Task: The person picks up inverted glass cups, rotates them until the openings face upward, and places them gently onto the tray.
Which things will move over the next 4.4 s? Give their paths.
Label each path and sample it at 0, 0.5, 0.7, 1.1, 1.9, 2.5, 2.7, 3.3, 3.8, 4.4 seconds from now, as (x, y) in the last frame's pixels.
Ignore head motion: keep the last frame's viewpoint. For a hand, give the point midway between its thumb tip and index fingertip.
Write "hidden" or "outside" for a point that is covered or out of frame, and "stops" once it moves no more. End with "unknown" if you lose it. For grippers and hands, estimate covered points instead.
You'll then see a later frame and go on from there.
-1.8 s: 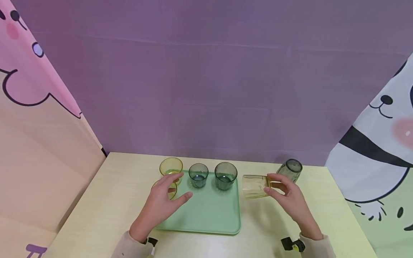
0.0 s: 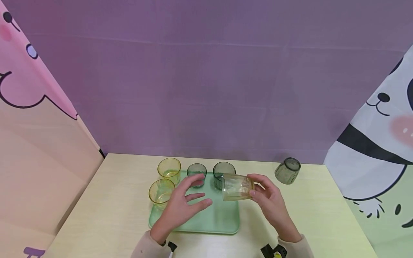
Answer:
small yellow glass cup: (237, 187) (232, 188) (229, 188) (228, 189) (221, 189) (207, 190) (203, 191) (197, 191) (194, 192) hidden
left hand: (202, 186) (209, 187) (210, 188) (211, 187) (206, 187) (200, 188) (199, 188) (194, 187) (191, 189) unknown
right hand: (242, 182) (236, 183) (234, 184) (232, 184) (232, 183) (238, 181) (239, 181) (247, 176) (261, 168) unknown

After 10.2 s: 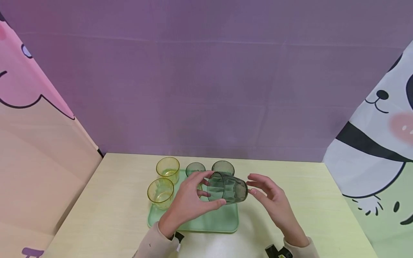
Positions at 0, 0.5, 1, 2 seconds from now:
dark gray glass cup: (227, 188) (222, 189) (219, 190) (220, 194)
right hand: (243, 181) (245, 183) (249, 184) (248, 189)

